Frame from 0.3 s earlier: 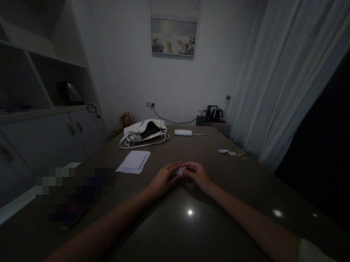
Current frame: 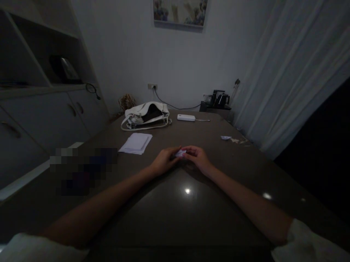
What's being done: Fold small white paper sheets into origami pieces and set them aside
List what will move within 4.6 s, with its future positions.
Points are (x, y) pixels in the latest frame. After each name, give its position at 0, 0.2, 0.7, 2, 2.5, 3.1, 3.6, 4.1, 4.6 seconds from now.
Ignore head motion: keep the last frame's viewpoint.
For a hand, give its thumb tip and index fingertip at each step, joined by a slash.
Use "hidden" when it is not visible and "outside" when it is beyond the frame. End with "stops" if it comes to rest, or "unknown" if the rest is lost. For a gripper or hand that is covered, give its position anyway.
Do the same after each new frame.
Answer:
left hand: (182, 159)/(184, 148) (182, 159)/(184, 150) (183, 158)/(185, 154) (181, 155)/(184, 160) (181, 155)/(186, 160) (179, 156)/(180, 154) (178, 152)/(179, 154) (180, 153)/(179, 159) (179, 153)/(178, 158)
right hand: (183, 155)/(182, 150) (183, 156)/(182, 150) (183, 153)/(181, 152) (183, 153)/(181, 153) (184, 152)/(183, 154) (188, 150)/(187, 152) (186, 150)/(186, 151) stops

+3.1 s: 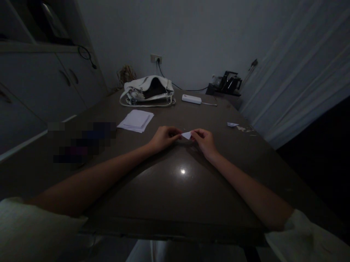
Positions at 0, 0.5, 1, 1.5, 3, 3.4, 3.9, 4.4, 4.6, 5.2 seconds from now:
left hand: (182, 137)/(182, 136) (180, 133)/(181, 136) (183, 134)/(181, 141) (182, 134)/(180, 139) (181, 131)/(180, 134) (181, 131)/(180, 134) (184, 136)/(183, 139) (186, 137)/(183, 142) stops

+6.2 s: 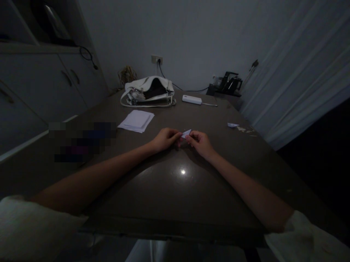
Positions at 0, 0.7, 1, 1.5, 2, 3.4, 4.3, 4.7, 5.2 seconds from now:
small folded white paper: (186, 135) (184, 138) (181, 145) (184, 134) (186, 135) (184, 137) (186, 141) stops
left hand: (183, 134)/(181, 142) (185, 138)/(179, 148) (186, 140)/(179, 149) (185, 136)/(178, 146) (186, 137)/(177, 148) (185, 139)/(187, 138) (185, 143)/(187, 141) (184, 146)/(184, 140) (183, 140)/(182, 140)
right hand: (185, 136)/(188, 141) (182, 144)/(183, 146) (181, 147)/(182, 148) (184, 139)/(185, 142) (184, 139)/(187, 142) (186, 136)/(185, 134) (184, 140)/(185, 136) (185, 142)/(185, 136) (187, 140)/(187, 137)

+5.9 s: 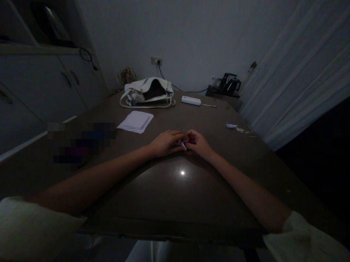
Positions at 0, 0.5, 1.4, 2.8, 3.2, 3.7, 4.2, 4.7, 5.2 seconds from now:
small folded white paper: (183, 145) (180, 137) (182, 140) (182, 143) (184, 141) (184, 137) (184, 141) (184, 138) (183, 141)
left hand: (186, 150)/(187, 141) (184, 138)/(183, 137) (183, 137)/(181, 140) (184, 139)/(179, 145) (184, 138)/(179, 144) (184, 136)/(179, 143) (184, 139)/(180, 143) (185, 137)/(182, 140) (185, 139)/(182, 140)
right hand: (183, 145)/(187, 138) (182, 142)/(184, 140) (181, 142)/(183, 144) (183, 140)/(186, 147) (180, 142)/(183, 149) (186, 135)/(186, 140) (180, 144)/(183, 147) (183, 140)/(186, 146) (184, 138)/(184, 140)

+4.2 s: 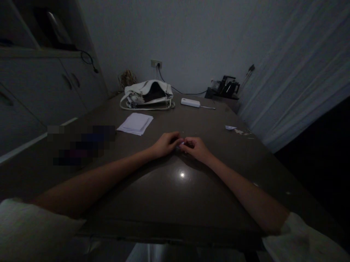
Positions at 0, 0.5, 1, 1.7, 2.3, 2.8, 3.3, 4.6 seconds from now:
left hand: (183, 141)/(179, 145) (184, 139)/(181, 142) (184, 141)/(181, 142) (181, 138)/(180, 138) (180, 135)/(177, 135) (176, 136)/(178, 134) (182, 140)/(180, 141) (182, 141)/(181, 142)
right hand: (179, 146)/(182, 149) (182, 142)/(185, 148) (183, 140)/(183, 142) (187, 137)/(188, 138) (185, 140)/(183, 136) (183, 141)/(183, 141) (183, 139)/(186, 140) (185, 137)/(184, 145)

